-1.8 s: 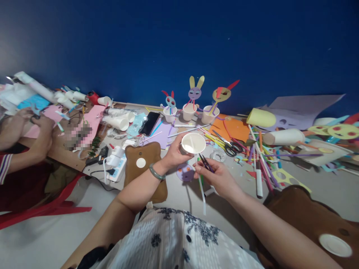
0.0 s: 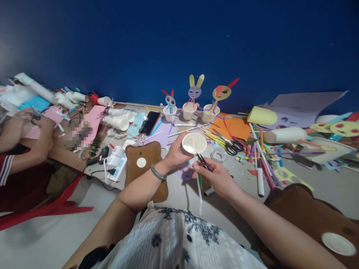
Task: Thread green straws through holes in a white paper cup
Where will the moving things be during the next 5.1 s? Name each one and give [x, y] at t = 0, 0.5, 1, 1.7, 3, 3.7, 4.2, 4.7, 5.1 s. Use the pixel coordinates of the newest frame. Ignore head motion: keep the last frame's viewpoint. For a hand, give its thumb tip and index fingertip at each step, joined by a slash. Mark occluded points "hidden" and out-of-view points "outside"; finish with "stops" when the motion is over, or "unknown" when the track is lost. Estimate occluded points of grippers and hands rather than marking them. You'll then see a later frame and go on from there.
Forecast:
white bendy straw: [199, 188] [199, 189] [203, 189] [206, 188] [205, 186] [206, 185] [204, 185] stops
right hand: [192, 164]/[195, 173] [192, 165]/[195, 171] [195, 161]/[197, 169] [197, 159]/[199, 165] [196, 159]/[197, 165] [196, 159]/[197, 165] [196, 159]/[197, 165] stops

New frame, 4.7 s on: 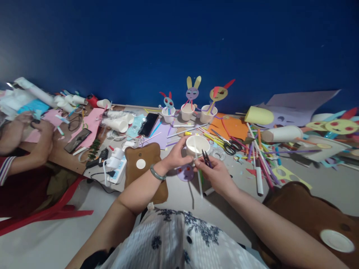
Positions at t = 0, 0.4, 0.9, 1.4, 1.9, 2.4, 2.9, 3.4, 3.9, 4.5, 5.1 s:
white paper cup: [197, 146] [197, 146] [197, 146] [197, 148] [197, 149] [197, 149] [193, 148] [190, 151] [190, 152] [190, 150] [184, 141]
small black thread snips: [206, 158] [206, 158] [206, 157] [206, 157] [205, 158] [205, 158] [203, 160] [200, 164] [199, 166] [200, 168] [223, 162]
left hand: [194, 158]/[195, 136] [195, 156]/[192, 136] [197, 156]/[193, 138] [196, 156]/[194, 138] [195, 156]/[194, 138] [195, 157]/[194, 138] [191, 145]/[191, 140] [187, 143]/[186, 143] [185, 144]/[186, 146] [182, 144]/[185, 144] [174, 136]/[176, 137]
right hand: [194, 160]/[195, 163] [194, 159]/[197, 162] [194, 159]/[196, 163] [195, 160]/[197, 165] [194, 160]/[197, 165] [194, 160]/[197, 164] [192, 161]/[196, 166] [189, 164]/[193, 169] [189, 167]/[195, 171] [191, 169]/[193, 170] [223, 163]/[220, 163]

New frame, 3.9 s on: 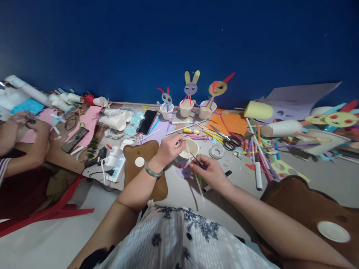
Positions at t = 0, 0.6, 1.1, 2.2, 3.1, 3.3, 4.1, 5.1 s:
white paper cup: [189, 149] [189, 146] [183, 138] [206, 174] [211, 187] [210, 188] [209, 188] [201, 170]
small black thread snips: [199, 162] [200, 165] [223, 157] [229, 162] [224, 171] [224, 172] [223, 171] [220, 162]
left hand: [184, 141]/[185, 143] [181, 140]/[184, 140] [173, 133]/[174, 133] [201, 163]/[204, 162] [203, 178]/[210, 175] [203, 179]/[211, 176] [201, 178]/[208, 176] [202, 159]/[195, 162]
right hand: [188, 163]/[195, 168] [190, 166]/[193, 167] [223, 159]/[220, 159] [214, 163]/[217, 163] [220, 178]/[221, 170] [221, 178]/[221, 170] [221, 178]/[219, 171] [213, 164]/[217, 161]

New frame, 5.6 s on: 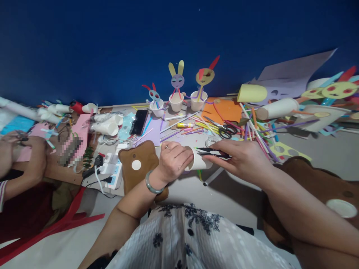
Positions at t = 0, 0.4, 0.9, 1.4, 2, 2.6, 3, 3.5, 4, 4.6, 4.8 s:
white paper cup: [196, 159] [194, 142] [196, 139] [197, 143] [195, 144] [190, 144] [186, 144] [183, 143] [183, 140] [185, 145] [184, 147]
small black thread snips: [213, 153] [208, 151] [206, 150] [202, 149] [200, 149] [199, 151] [200, 151] [198, 150] [200, 151] [210, 153] [210, 153]
left hand: [193, 154]/[192, 154] [188, 150]/[191, 154] [193, 149]/[192, 149] [192, 148]/[191, 147] [190, 149]/[189, 147] [189, 149]/[189, 150] [189, 149]/[190, 152] [190, 149]/[190, 152] [189, 148]/[191, 145] [201, 162]/[178, 123] [197, 160]/[181, 129]
right hand: [206, 155]/[211, 151] [202, 154]/[210, 151] [201, 151]/[210, 149] [202, 151]/[209, 152] [204, 151]/[205, 150] [203, 152]/[205, 154] [198, 153]/[205, 156] [198, 153]/[204, 156] [197, 151]/[202, 154] [200, 153]/[202, 152] [199, 155]/[201, 153]

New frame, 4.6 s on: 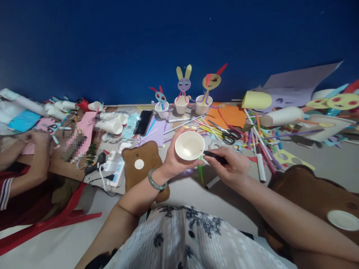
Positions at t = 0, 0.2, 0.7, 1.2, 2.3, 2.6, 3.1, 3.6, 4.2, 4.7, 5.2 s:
white paper cup: [190, 146] [189, 149] [190, 149] [191, 150] [190, 152] [195, 155] [198, 155] [200, 152] [199, 154] [200, 158] [200, 158]
small black thread snips: [214, 156] [214, 156] [215, 154] [214, 153] [224, 154] [217, 161] [222, 161] [221, 160] [219, 162] stops
left hand: [205, 165]/[184, 125] [201, 162]/[187, 131] [197, 161]/[188, 136] [196, 160]/[189, 137] [198, 163]/[192, 138] [201, 168]/[198, 135] [202, 171]/[199, 137] [197, 167]/[198, 133] [202, 169]/[196, 139] [201, 171]/[198, 143] [201, 171]/[198, 142]
right hand: [204, 156]/[206, 154] [203, 157]/[205, 155] [204, 153]/[205, 153] [203, 152]/[210, 161] [205, 160]/[222, 155] [204, 166]/[212, 153] [203, 166]/[213, 148] [202, 164]/[209, 145] [202, 167]/[208, 146] [202, 172]/[206, 149] [202, 171]/[206, 149]

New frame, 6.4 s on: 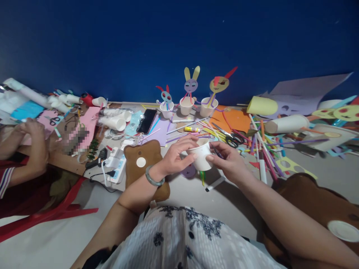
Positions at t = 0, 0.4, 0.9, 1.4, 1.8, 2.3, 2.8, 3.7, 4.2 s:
white paper cup: [200, 156] [196, 151] [192, 159] [190, 162] [190, 164] [190, 167] [191, 168] [191, 167] [193, 165]
small black thread snips: [218, 153] [222, 153] [215, 160] [215, 163] [214, 165] [213, 168] [215, 167] [220, 166] [220, 164]
left hand: [199, 157]/[200, 153] [197, 147]/[193, 148] [194, 152]/[192, 153] [194, 155]/[191, 156] [195, 158]/[192, 159] [197, 161]/[192, 163] [198, 163]/[193, 163] [198, 160]/[193, 161] [198, 158]/[193, 159]
right hand: [205, 155]/[205, 147] [209, 153]/[213, 150] [209, 163]/[208, 158] [209, 164]/[207, 162] [209, 167]/[209, 167] [208, 170]/[210, 170] [208, 170]/[211, 171] [208, 167]/[214, 171] [208, 164]/[215, 169]

